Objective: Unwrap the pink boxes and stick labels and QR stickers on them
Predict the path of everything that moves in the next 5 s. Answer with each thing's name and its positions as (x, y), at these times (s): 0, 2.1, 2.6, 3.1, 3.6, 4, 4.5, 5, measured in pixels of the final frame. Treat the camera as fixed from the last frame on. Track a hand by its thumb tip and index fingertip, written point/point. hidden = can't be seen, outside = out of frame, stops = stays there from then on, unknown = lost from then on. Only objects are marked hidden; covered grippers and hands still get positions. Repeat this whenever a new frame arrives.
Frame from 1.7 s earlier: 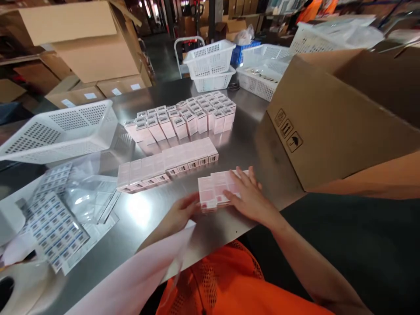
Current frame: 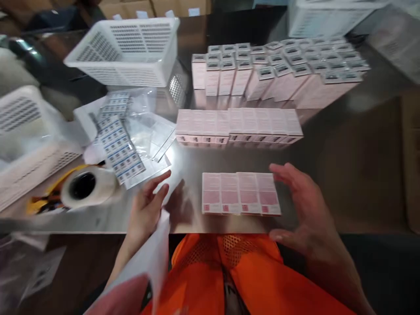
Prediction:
label backing sheet: (138, 276) (145, 267) (150, 255) (152, 239) (132, 244) (157, 266) (174, 255) (178, 247)
clear printed label: hidden hidden hidden (174, 218) (204, 226) (210, 193) (211, 190) (210, 189)
left hand: (165, 179)/(164, 170) (117, 248)/(110, 244) unknown
right hand: (258, 231)/(270, 168) (181, 226)/(175, 218) (192, 215)/(180, 210) (186, 218)/(177, 220) (214, 231)/(221, 227) (210, 191)/(218, 179) (213, 173)/(216, 177) (212, 172)/(215, 176)

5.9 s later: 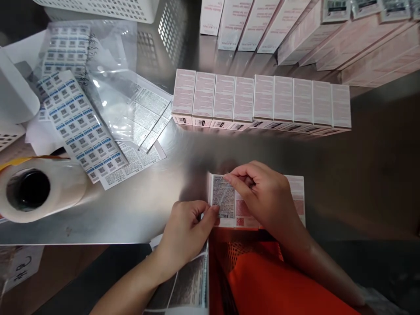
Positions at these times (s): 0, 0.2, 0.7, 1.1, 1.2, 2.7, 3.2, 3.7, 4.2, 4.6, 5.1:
label backing sheet: (186, 284) (186, 285) (191, 298) outside outside (150, 278) (144, 255) (146, 247) (172, 281) (179, 294) (182, 297)
pink box: (223, 200) (223, 200) (223, 200) (223, 200) (223, 200) (223, 208) (225, 208) (225, 206) (224, 206) (226, 207) (227, 209)
left hand: (218, 205)/(212, 231) (217, 205)/(209, 230) (217, 204)/(207, 230) (223, 202)/(204, 224) (224, 202)/(204, 224) (211, 221)/(189, 213) (213, 220)/(189, 226) (215, 225)/(217, 223) (214, 217)/(209, 219) (216, 211)/(213, 210) (211, 204)/(212, 206)
right hand: (230, 174)/(232, 179) (229, 174)/(233, 180) (226, 175)/(229, 175) (234, 176)/(232, 160) (235, 176)/(233, 162) (232, 239)/(242, 239) (236, 235)/(242, 236) (233, 232)/(233, 233) (234, 236)/(221, 233) (232, 237)/(222, 231) (230, 233)/(222, 230)

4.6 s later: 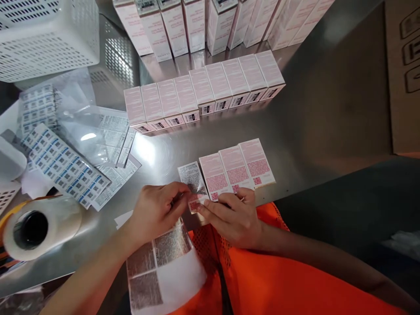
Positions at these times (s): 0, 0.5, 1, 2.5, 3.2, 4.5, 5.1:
label backing sheet: (163, 267) (166, 268) (158, 260) (167, 247) (175, 250) (179, 255) (184, 247)
left hand: (186, 192)/(187, 193) (183, 188)/(184, 190) (185, 204)/(189, 201) (139, 184)/(140, 179) (153, 226)/(152, 233) (171, 231)/(179, 235) (172, 226)/(182, 227)
right hand: (208, 209)/(199, 208) (207, 208)/(199, 207) (208, 208)/(199, 206) (207, 209)/(196, 211) (185, 223)/(189, 217) (199, 215)/(195, 232) (202, 209)/(196, 222)

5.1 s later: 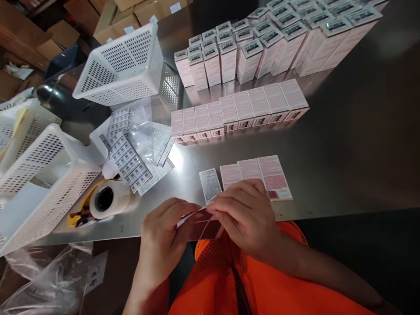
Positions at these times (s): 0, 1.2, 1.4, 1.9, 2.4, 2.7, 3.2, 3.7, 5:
label backing sheet: (200, 226) (191, 259) (189, 266) (207, 263) (190, 276) (150, 260) (194, 269) (206, 264) (209, 247)
clear printed label: hidden (253, 178) (247, 179) (237, 178) (232, 169) (230, 143) (235, 156) (233, 169) (234, 184)
right hand: (217, 202)/(212, 210) (256, 184)/(261, 178) (252, 184)/(255, 178) (253, 187)/(247, 156) (254, 166)/(253, 172) (252, 167)/(258, 162) (247, 167)/(255, 138) (240, 161)/(244, 152) (234, 164)/(240, 170)

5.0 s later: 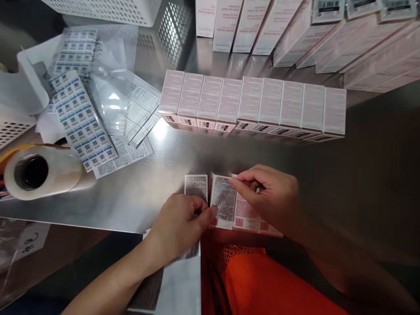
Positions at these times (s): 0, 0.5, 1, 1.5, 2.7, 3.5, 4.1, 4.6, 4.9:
label backing sheet: (174, 284) (175, 285) (175, 286) (178, 284) (174, 309) (176, 272) (175, 268) (159, 260) (162, 224)
clear printed label: (224, 199) (223, 198) (223, 198) (223, 198) (223, 198) (223, 188) stops
clear printed label: hidden hidden hidden hidden hidden hidden hidden (163, 237) outside
left hand: (214, 209)/(203, 229) (213, 209)/(202, 229) (213, 208)/(202, 227) (212, 208)/(203, 227) (215, 212)/(200, 226) (145, 163)/(151, 177) (163, 211)/(167, 202) (143, 206)/(166, 198) (144, 167)/(141, 170)
right hand: (234, 177)/(237, 186) (233, 177)/(237, 186) (233, 177)/(237, 186) (233, 178)/(237, 188) (215, 200)/(222, 165) (238, 286)/(240, 231) (193, 231)/(193, 219) (187, 239)/(174, 238) outside

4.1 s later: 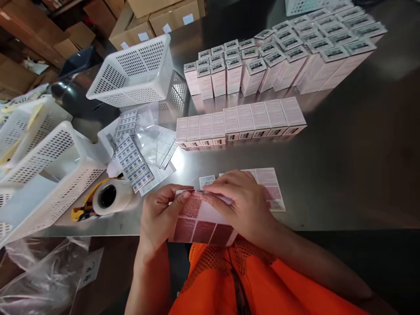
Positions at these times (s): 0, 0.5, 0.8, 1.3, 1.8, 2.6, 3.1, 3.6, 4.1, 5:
label backing sheet: (200, 223) (190, 219) (190, 213) (215, 262) (228, 270) (229, 254) (230, 252) (230, 252) (230, 252) (222, 265)
clear printed label: hidden (190, 206) (199, 266) (269, 176) (256, 185) (250, 187) stops
left hand: (188, 192)/(190, 190) (177, 187)/(189, 188) (174, 173)/(172, 178) (249, 192)/(245, 195) (253, 196)/(246, 215) (243, 194)/(245, 213) (243, 195)/(245, 214) (243, 194)/(244, 213) (242, 195)/(244, 213) (236, 191)/(230, 177)
right hand: (206, 196)/(205, 190) (204, 203)/(196, 204) (212, 300)/(217, 296) (271, 180)/(279, 162) (258, 171)/(263, 169) (250, 170)/(255, 175) (251, 169)/(256, 175) (251, 168)/(256, 175) (251, 168)/(256, 175) (270, 198)/(269, 198)

